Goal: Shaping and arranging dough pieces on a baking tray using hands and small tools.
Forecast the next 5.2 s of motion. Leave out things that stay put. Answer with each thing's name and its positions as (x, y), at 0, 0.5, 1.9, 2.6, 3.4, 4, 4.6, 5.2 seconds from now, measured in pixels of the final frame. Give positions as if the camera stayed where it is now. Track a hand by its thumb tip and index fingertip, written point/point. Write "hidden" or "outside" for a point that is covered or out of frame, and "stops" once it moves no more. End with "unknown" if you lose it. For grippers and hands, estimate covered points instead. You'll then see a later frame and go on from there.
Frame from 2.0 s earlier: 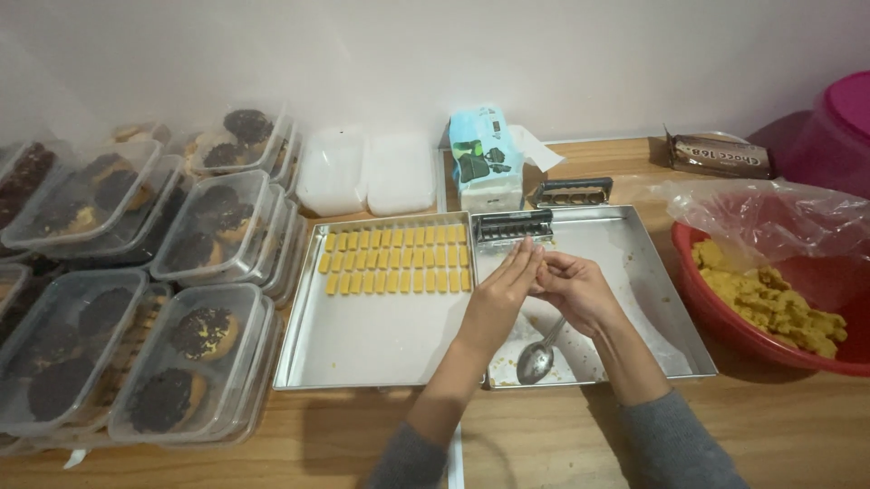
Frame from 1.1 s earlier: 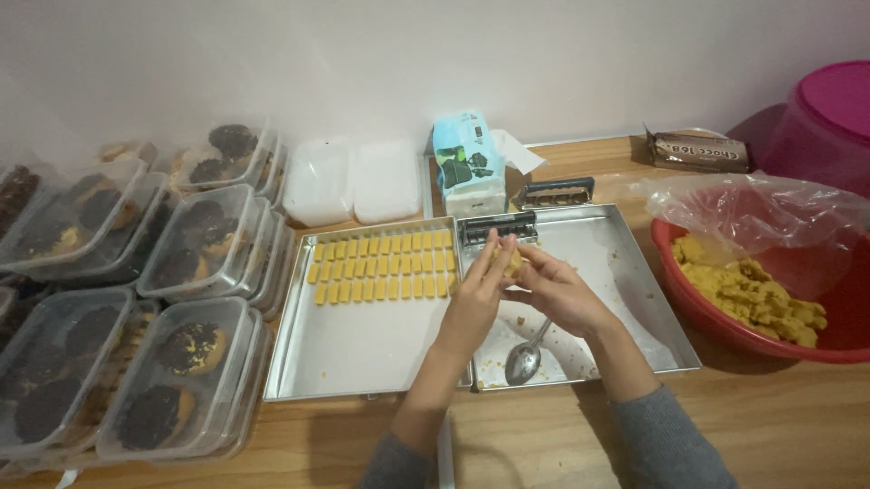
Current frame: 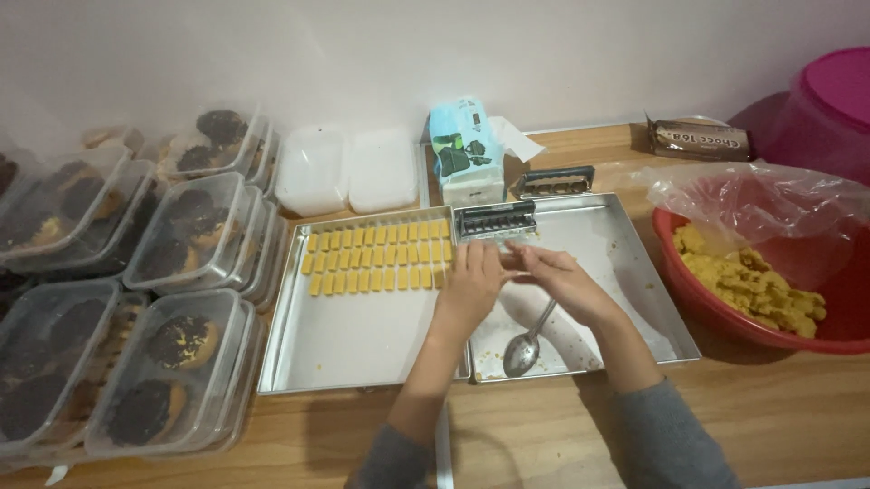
left hand: (513, 272)/(492, 253) (500, 269)/(474, 272) (507, 274)/(479, 277) (508, 275)/(481, 278) (512, 277)/(482, 282) (517, 294)/(489, 286) (500, 306)/(496, 294) (507, 306)/(496, 295)
right hand: (514, 246)/(494, 250) (562, 271)/(563, 254) (527, 301)/(517, 302) (527, 301)/(516, 300) (524, 296)/(511, 296) (610, 261)/(606, 254) (583, 255)/(579, 250) (536, 232)/(536, 228)

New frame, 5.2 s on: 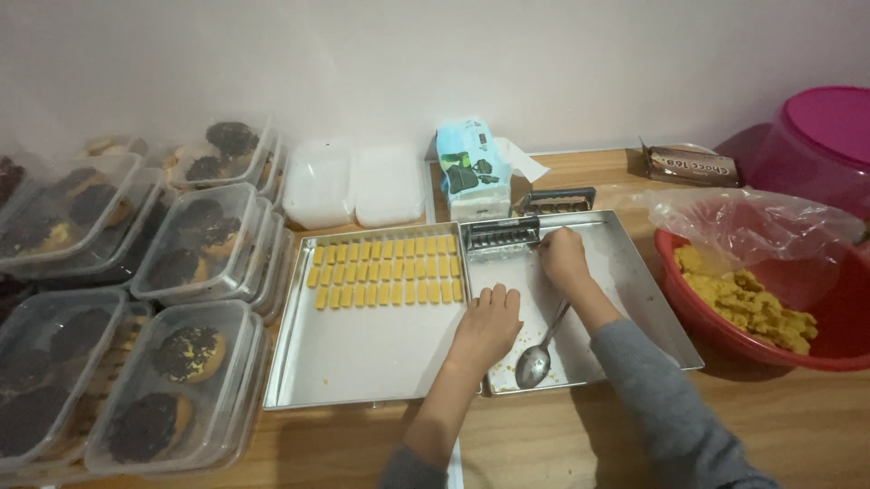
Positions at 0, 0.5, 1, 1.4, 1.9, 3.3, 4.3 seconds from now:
left hand: (519, 322)/(508, 311) (521, 325)/(510, 312) (522, 324)/(509, 311) (523, 324)/(510, 312) (535, 308)/(519, 296) (523, 295)/(515, 273) (518, 290)/(499, 271)
right hand: (542, 250)/(542, 246) (624, 282)/(615, 284) (631, 304)/(614, 292) (627, 309)/(613, 304) (565, 296)/(557, 287) (520, 300)/(521, 279) (523, 314)/(514, 277)

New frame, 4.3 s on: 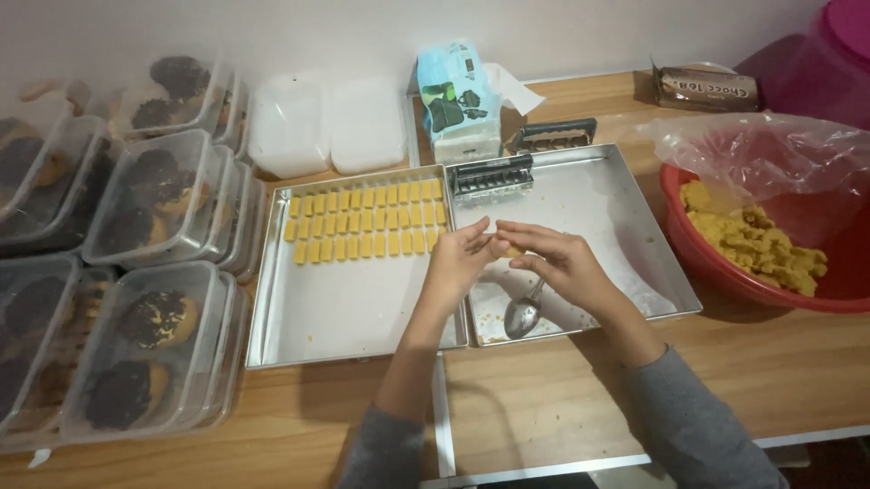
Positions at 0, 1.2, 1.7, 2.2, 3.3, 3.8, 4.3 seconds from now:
left hand: (505, 240)/(485, 219) (516, 236)/(508, 221) (517, 241)/(506, 213) (516, 248)/(496, 208) (505, 234)/(490, 206) (517, 247)/(492, 205) (516, 237)/(501, 201)
right hand: (509, 266)/(499, 227) (507, 269)/(500, 221) (513, 254)/(508, 219) (514, 260)/(514, 220) (515, 260)/(518, 207) (519, 255)/(512, 226) (518, 249)/(515, 233)

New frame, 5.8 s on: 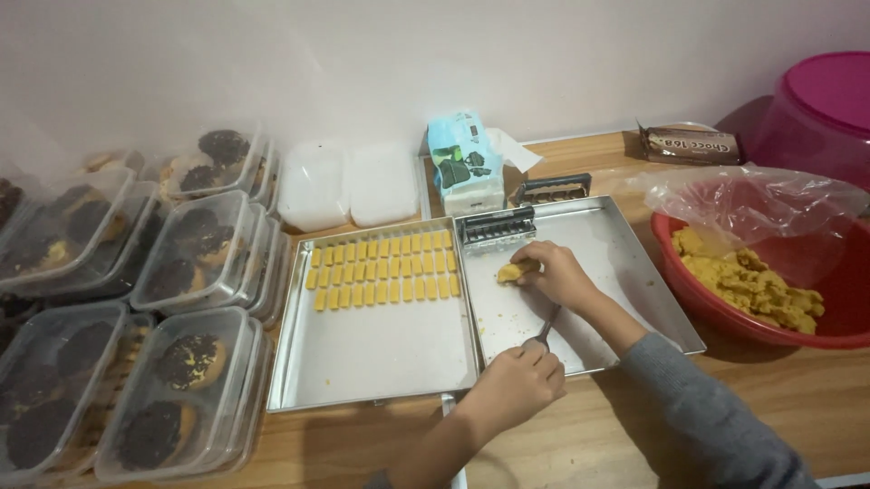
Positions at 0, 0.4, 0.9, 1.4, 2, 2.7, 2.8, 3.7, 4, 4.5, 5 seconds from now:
metal spoon: (545, 330) (545, 330) (535, 333) (536, 257) (533, 278) (530, 275) (530, 276) (542, 278) (535, 273) (538, 277) (522, 277)
left hand: (557, 383)/(550, 369) (537, 367)/(548, 373) (537, 368)/(544, 380) (531, 372)/(541, 383) (526, 379)/(531, 385) (530, 378)/(522, 387) (542, 381)/(522, 385) (547, 387)/(526, 379) stops
right hand: (519, 280)/(513, 264) (547, 295)/(532, 290) (549, 322)/(539, 317) (563, 272)/(550, 253) (578, 286)/(535, 274) (556, 291)/(516, 270) (550, 291)/(516, 269) (567, 296)/(537, 271) (551, 288)/(533, 280) (559, 291)/(525, 265) (539, 283)/(513, 268)

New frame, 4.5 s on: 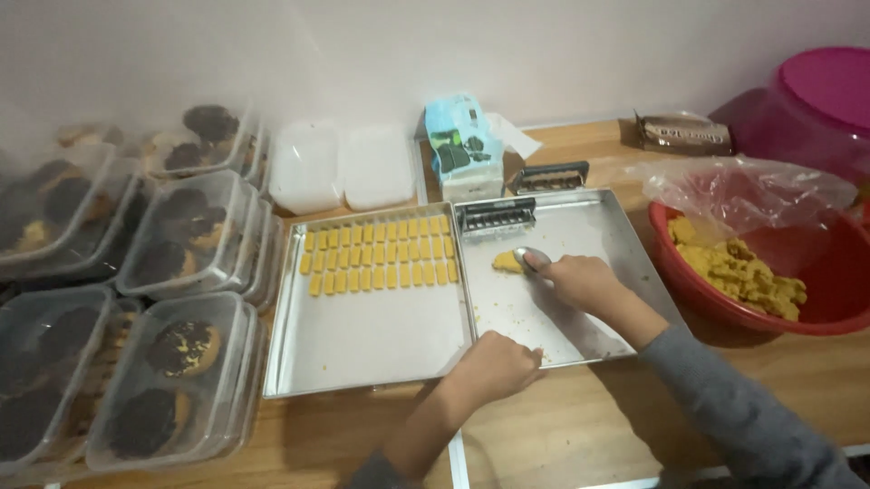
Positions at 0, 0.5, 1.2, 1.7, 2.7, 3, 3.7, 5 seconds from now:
metal spoon: (541, 265) (525, 263) (532, 263) (528, 261) (526, 268) (522, 264) (545, 249) (540, 253)
right hand: (556, 278)/(523, 253) (537, 271)/(511, 255) (540, 276)/(516, 258) (535, 273)/(520, 264) (545, 281)/(516, 260) (538, 275)/(514, 257) (547, 260)/(528, 244) (546, 266)/(530, 263)

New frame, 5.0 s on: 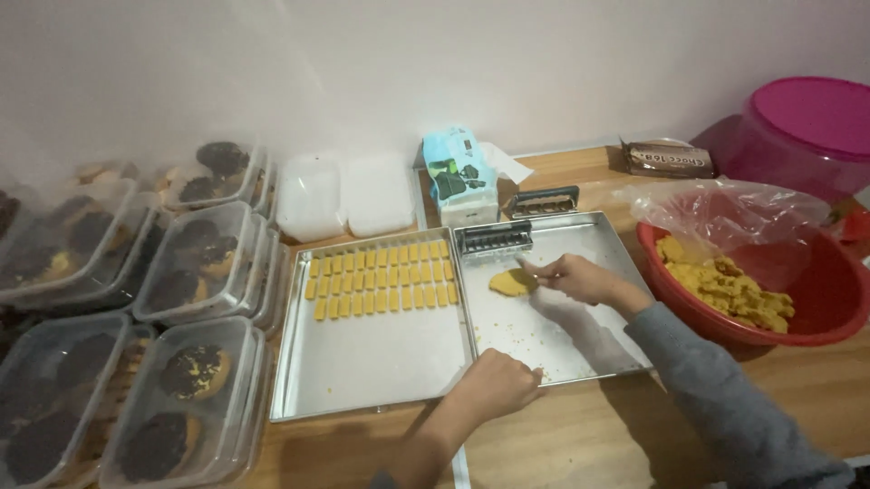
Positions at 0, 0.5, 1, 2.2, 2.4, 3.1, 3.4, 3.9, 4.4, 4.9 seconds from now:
metal spoon: (536, 273) (518, 278) (508, 279) (507, 283) (519, 277) (538, 272) (534, 275) (521, 277) (536, 272) (537, 277)
right hand: (542, 285)/(526, 283) (532, 292)/(511, 274) (525, 294)/(502, 277) (520, 299)/(499, 274) (525, 290)/(510, 280) (542, 282)/(524, 267) (548, 288)/(524, 268) (535, 289)/(510, 272) (544, 283)/(524, 268) (546, 285)/(527, 276)

